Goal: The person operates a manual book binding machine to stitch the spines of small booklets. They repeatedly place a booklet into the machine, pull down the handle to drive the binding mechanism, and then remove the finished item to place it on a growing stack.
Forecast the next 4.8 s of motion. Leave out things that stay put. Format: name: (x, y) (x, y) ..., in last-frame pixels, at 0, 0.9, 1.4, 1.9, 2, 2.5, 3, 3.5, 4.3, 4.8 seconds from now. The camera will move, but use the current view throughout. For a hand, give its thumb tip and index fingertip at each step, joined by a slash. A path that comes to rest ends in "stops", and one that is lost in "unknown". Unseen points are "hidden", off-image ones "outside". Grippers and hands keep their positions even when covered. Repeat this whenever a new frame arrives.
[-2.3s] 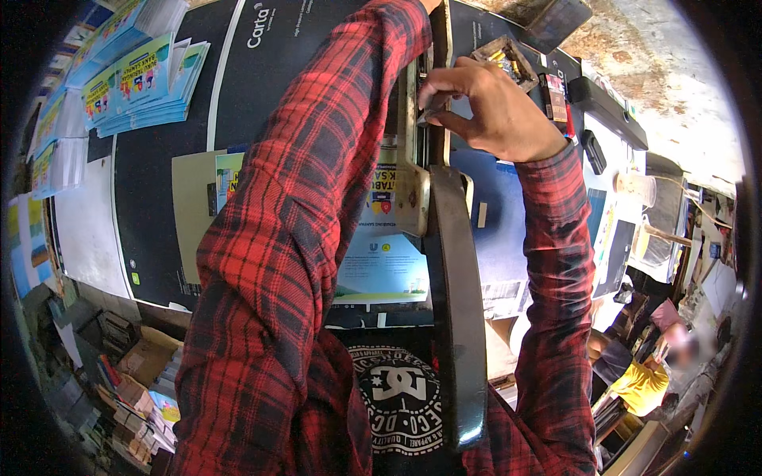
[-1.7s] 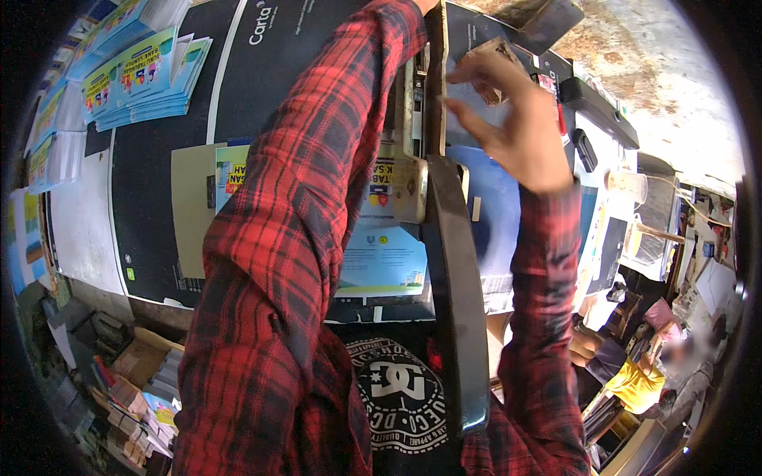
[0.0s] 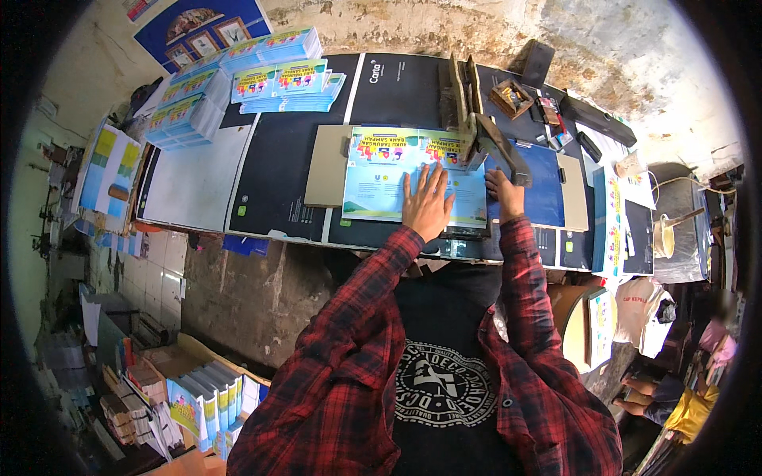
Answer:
blue printed booklet: (412, 174) (414, 176) (401, 190) (244, 188) (241, 188) (248, 186) stops
blue printed booklet: (612, 221) (612, 221) (612, 221) (607, 216) (605, 215) (605, 227) (593, 223) (595, 213) (581, 213) (495, 208)
left hand: (452, 197)/(444, 173) (415, 185)/(394, 166) (323, 177)/(328, 180) (184, 202)/(191, 203) (184, 202)/(189, 202) (169, 207)/(165, 201) (182, 193)/(178, 182) (204, 211)/(197, 199) (518, 253)/(519, 214) (458, 207)/(455, 198)
right hand: (493, 173)/(495, 164) (477, 164)/(482, 133) (488, 204)/(511, 184) (598, 221)/(624, 232) (597, 219)/(618, 230) (613, 211)/(620, 229) (597, 205)/(607, 222) (581, 221)/(608, 226) (598, 215)/(599, 226) (495, 181)/(502, 172)

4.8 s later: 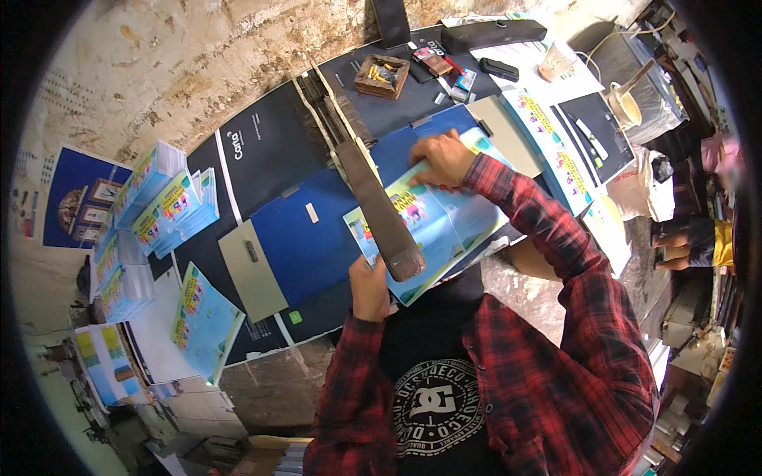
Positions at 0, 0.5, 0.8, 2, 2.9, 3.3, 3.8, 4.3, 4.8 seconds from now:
blue printed booklet: (431, 217) (400, 198) (428, 186) (429, 186) (437, 181) (435, 187) (403, 198) (393, 205) (394, 205)
long metal binding machine handle: (379, 209) (379, 209) (379, 209) (379, 209) (376, 179) (430, 169) (430, 169) (430, 169) (373, 174)
left hand: (388, 248)/(383, 234) (318, 235)/(330, 234) (333, 218)/(343, 216) (401, 237)/(371, 211) (404, 234)/(372, 208) (406, 230)/(384, 199) (376, 241)/(349, 217) (396, 232)/(359, 205) (395, 235)/(360, 207)
right hand: (416, 187)/(420, 168) (399, 195)/(410, 162) (433, 175)/(446, 139) (433, 172)/(434, 140) (368, 268)/(377, 198) (482, 150)/(509, 125) (457, 164)/(471, 138) (376, 131)/(363, 74) (369, 271)/(356, 197)

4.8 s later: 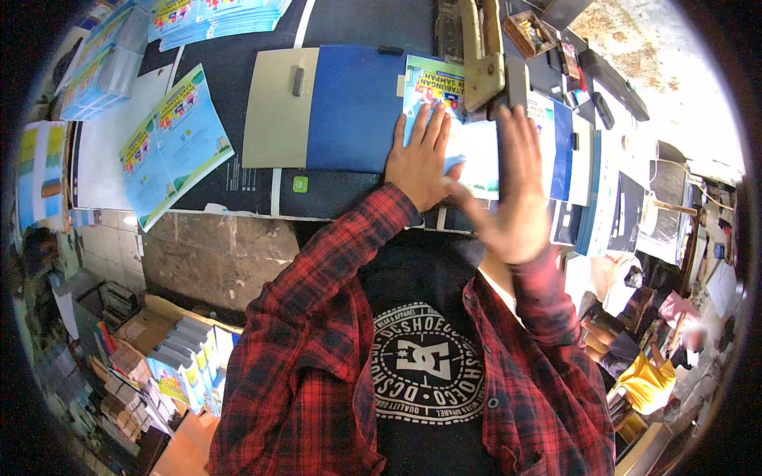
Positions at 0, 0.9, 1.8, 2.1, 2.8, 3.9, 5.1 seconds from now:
blue printed booklet: (482, 137) (401, 121) (429, 126) (429, 127) (444, 125) (400, 120) (402, 121)
long metal binding machine handle: (514, 101) (546, 142) (546, 142) (547, 137) (553, 137) (553, 137) (523, 114)
left hand: (460, 163)/(446, 114) (316, 101)/(321, 106) (439, 165)/(426, 119) (442, 164)/(424, 118) (448, 164)/(432, 116) (416, 101)/(393, 62) (450, 174)/(434, 126)
right hand: (457, 183)/(510, 109) (423, 167)/(454, 126) (477, 152)/(495, 124) (542, 94)/(561, 38) (539, 146)/(552, 125) (522, 132)/(511, 123) (445, 185)/(491, 126)

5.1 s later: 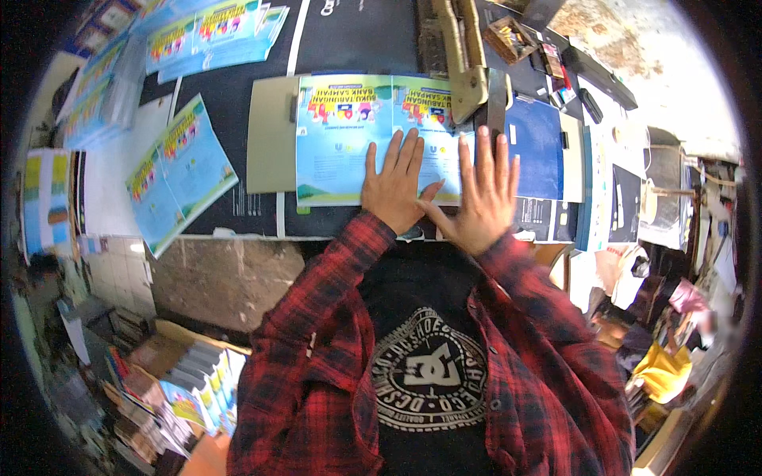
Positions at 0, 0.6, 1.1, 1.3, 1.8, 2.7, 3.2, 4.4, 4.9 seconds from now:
blue printed booklet: (391, 138) (387, 136) (200, 180) (158, 178) (172, 175) stops
blue printed booklet: (598, 188) (598, 188) (598, 188) (598, 188) (588, 185) (545, 237) (494, 156) (501, 145) (512, 147)
long metal binding machine handle: (495, 119) (527, 143) stops
left hand: (439, 185)/(419, 141) (319, 144)/(287, 137) (129, 196)/(137, 191) (110, 212)/(106, 210) (107, 209)/(102, 191) (494, 259)/(489, 206) (415, 150)/(423, 144) (410, 127)/(408, 130) (440, 177)/(430, 133)
right hand: (433, 196)/(467, 135) (483, 147)/(494, 125) (544, 200)/(556, 176) (556, 202)/(572, 185) (581, 182)/(603, 191) (553, 229)/(555, 222) (495, 148)/(513, 126) (506, 137)/(529, 118) (466, 133)/(495, 110)

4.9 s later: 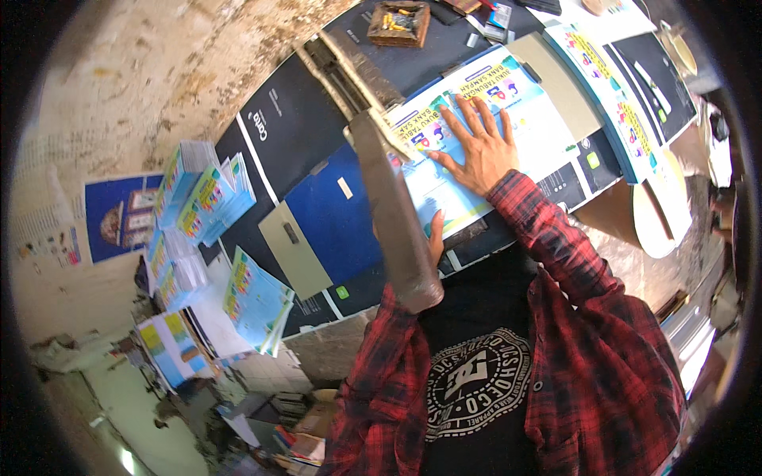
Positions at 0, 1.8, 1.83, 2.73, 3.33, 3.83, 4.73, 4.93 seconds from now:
blue printed booklet: (474, 143) (462, 146) (457, 148) (407, 201) (437, 178) (374, 211) (381, 210) (373, 212)
long metal binding machine handle: (395, 212) (395, 212) (395, 212) (395, 169) (410, 190) (410, 190) (410, 190) (368, 190)
left hand: (435, 210)/(399, 180) (442, 199)/(410, 171) (438, 202)/(405, 174) (422, 210)/(391, 189) (378, 188)/(378, 186) (314, 228)/(323, 228) (426, 210)/(382, 186) (425, 211)/(381, 188)
right hand: (434, 152)/(445, 106) (531, 104)/(542, 68) (527, 104)/(537, 68) (409, 241)/(393, 178) (518, 133)/(521, 98) (427, 195)/(425, 148) (412, 108)/(395, 57) (360, 235)/(323, 154)

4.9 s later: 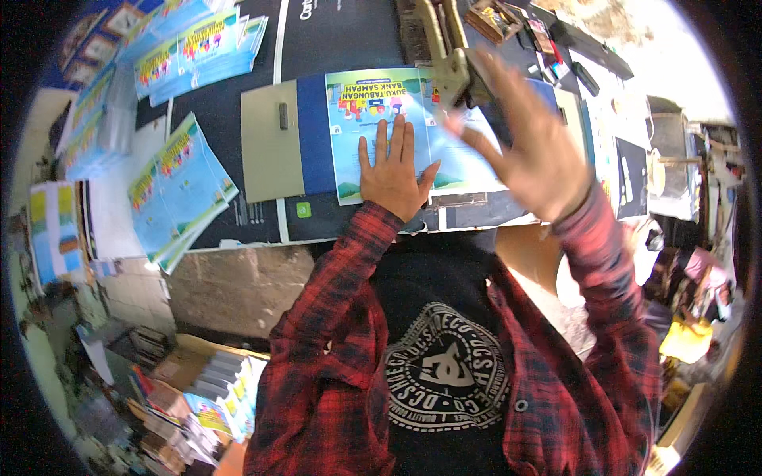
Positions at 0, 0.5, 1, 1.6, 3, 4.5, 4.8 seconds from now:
blue printed booklet: (420, 133) (424, 132) (409, 131) (384, 133) (172, 199) (195, 184) (195, 184)
long metal binding machine handle: (500, 105) (524, 123) stops
left hand: (435, 166)/(406, 124) (435, 164)/(408, 124) (412, 166)/(388, 125) (395, 162)/(365, 124) (128, 222)/(121, 219) (227, 394)/(181, 346) (286, 420)/(262, 366)
right hand: (461, 135)/(483, 53) (542, 92)/(535, 61) (514, 129)/(505, 118) (530, 78)/(527, 33) (544, 169)/(564, 155) (582, 174)/(608, 181) (587, 168)/(609, 174)

